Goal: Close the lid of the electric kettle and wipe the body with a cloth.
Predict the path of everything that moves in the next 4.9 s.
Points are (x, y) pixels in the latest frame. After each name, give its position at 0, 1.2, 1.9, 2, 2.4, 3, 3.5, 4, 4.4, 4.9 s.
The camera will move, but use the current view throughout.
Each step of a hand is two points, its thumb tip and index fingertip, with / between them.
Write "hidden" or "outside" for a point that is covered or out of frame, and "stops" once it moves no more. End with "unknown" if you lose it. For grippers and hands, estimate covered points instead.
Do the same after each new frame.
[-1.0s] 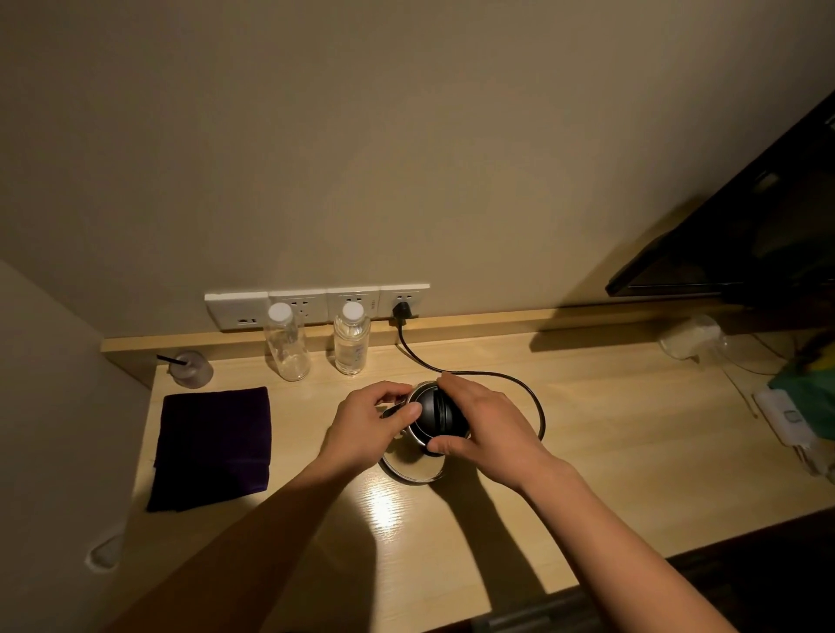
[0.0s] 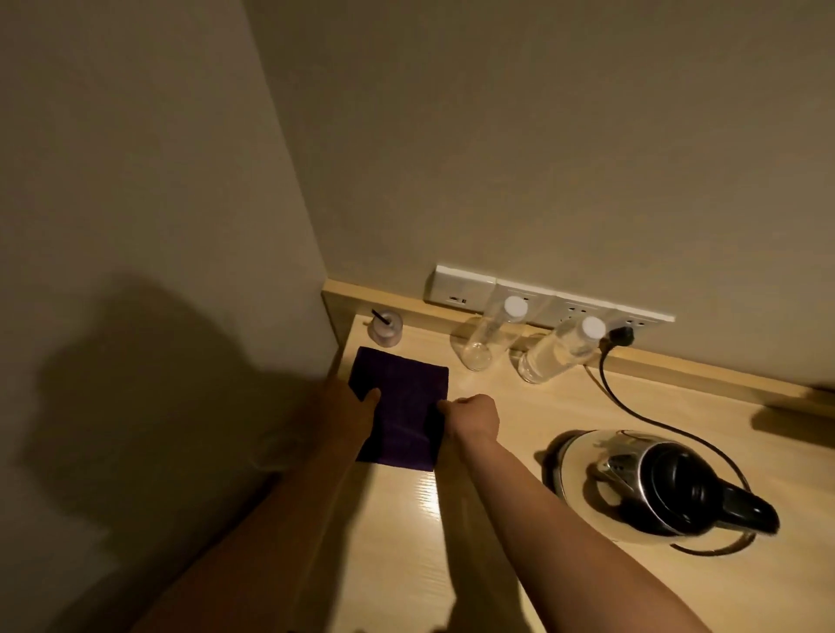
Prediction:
steel electric kettle with black lid: (659, 487) (659, 487) (654, 488) (652, 488) (652, 485) (646, 479) (647, 483) (650, 489) (652, 490) (662, 505)
purple cloth: (402, 409) (534, 402) (685, 417) (687, 418) (669, 423) (643, 412) (611, 418) (599, 436) (619, 473) (642, 524)
left hand: (379, 390)/(345, 390) (501, 360)/(532, 365) (688, 395)/(675, 419) (692, 397)/(679, 428) (681, 401)/(643, 427) (640, 385)/(625, 429) (621, 405)/(624, 432) (595, 421)/(603, 443) (608, 458)/(625, 489) (662, 505)/(621, 473)
right hand: (441, 408)/(453, 422) (574, 386)/(570, 381) (673, 534)/(682, 444) (674, 533)/(683, 447) (676, 523)/(688, 449) (640, 497)/(700, 475) (642, 480)/(695, 467) (670, 492)/(687, 465) (666, 492)/(705, 490) (668, 500)/(738, 512)

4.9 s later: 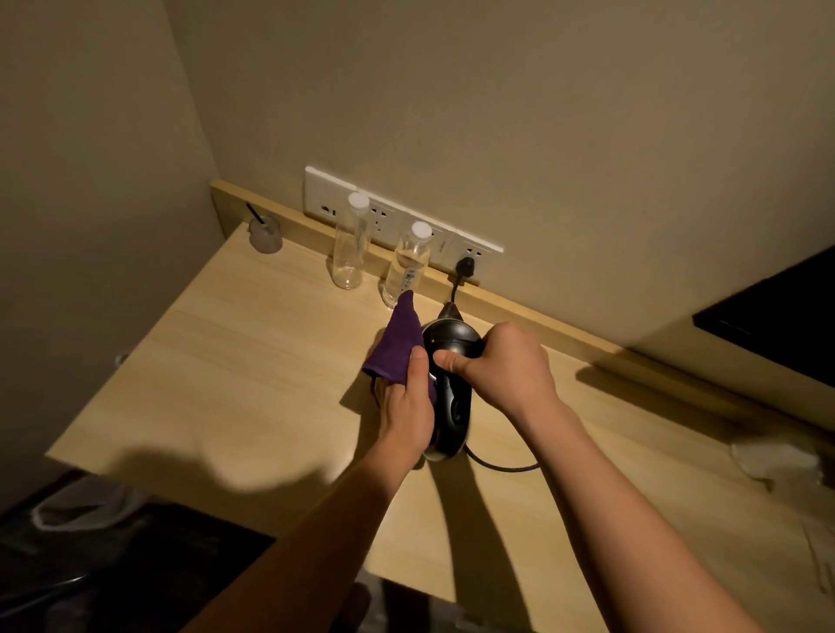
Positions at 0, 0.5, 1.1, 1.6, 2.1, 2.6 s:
purple cloth: (398, 352) (383, 388) (264, 355) (235, 300) (241, 295) (249, 302)
left hand: (419, 341)/(423, 353) (393, 377)/(411, 387) (220, 305)/(270, 308) (212, 264)/(227, 269) (209, 270)/(215, 246) (244, 311)/(249, 276)
right hand: (434, 350)/(481, 359) (438, 355)/(476, 362) (317, 306)/(308, 324) (286, 300)/(279, 288) (279, 302)/(294, 271) (236, 319)/(273, 278)

